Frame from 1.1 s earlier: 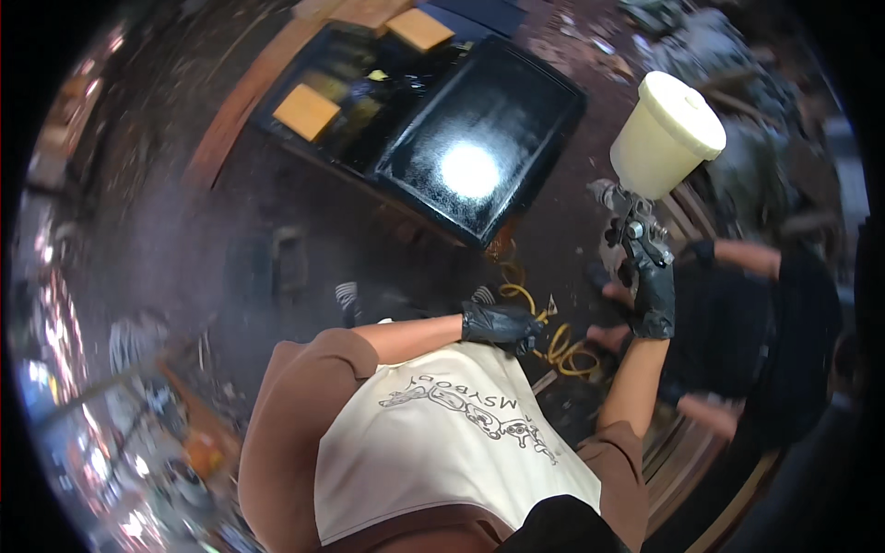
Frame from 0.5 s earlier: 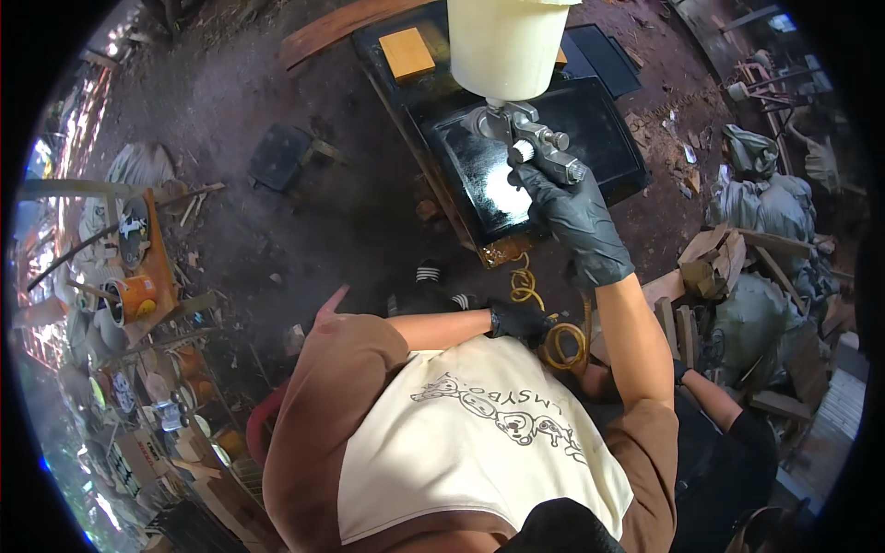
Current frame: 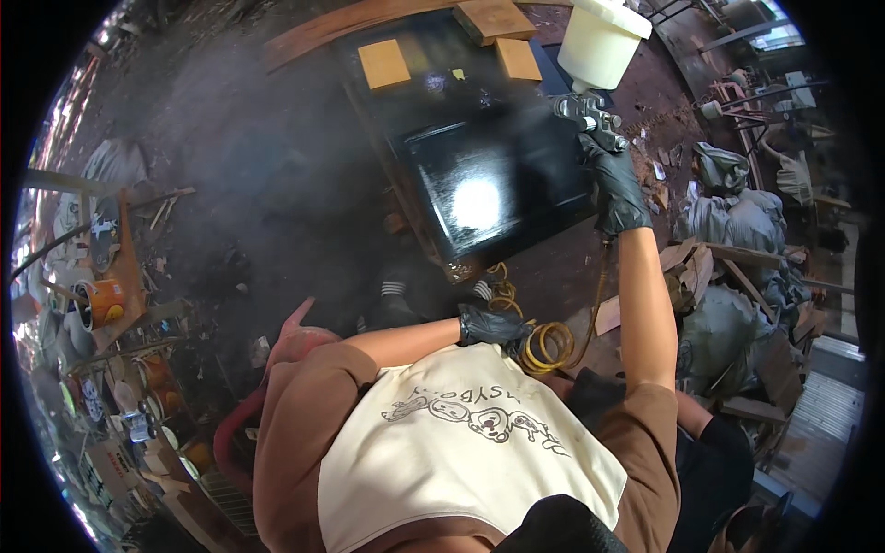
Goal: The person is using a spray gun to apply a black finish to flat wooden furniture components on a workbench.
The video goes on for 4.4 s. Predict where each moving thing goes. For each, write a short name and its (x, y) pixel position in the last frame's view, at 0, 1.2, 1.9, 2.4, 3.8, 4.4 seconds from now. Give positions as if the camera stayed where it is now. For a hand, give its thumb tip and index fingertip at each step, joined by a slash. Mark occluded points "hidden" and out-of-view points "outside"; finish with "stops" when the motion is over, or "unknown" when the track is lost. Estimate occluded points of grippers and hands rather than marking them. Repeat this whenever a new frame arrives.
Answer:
spray gun with white paint cup: (589, 86) (645, 132) (531, 172) (482, 175) (693, 66) (655, 88)
yellow coiled air hose: (545, 346) (664, 285) (640, 282) (634, 271) (686, 316) (666, 320)
left hand: (530, 329)/(520, 337) (620, 294)/(624, 301) (622, 292)/(624, 299) (618, 291)/(619, 293) (664, 312)/(643, 325) (649, 311)/(636, 315)
right hand: (579, 132)/(578, 131) (675, 161)/(669, 163) (571, 201)/(557, 200) (531, 200)/(518, 199) (696, 110)/(691, 112) (667, 134)/(654, 143)

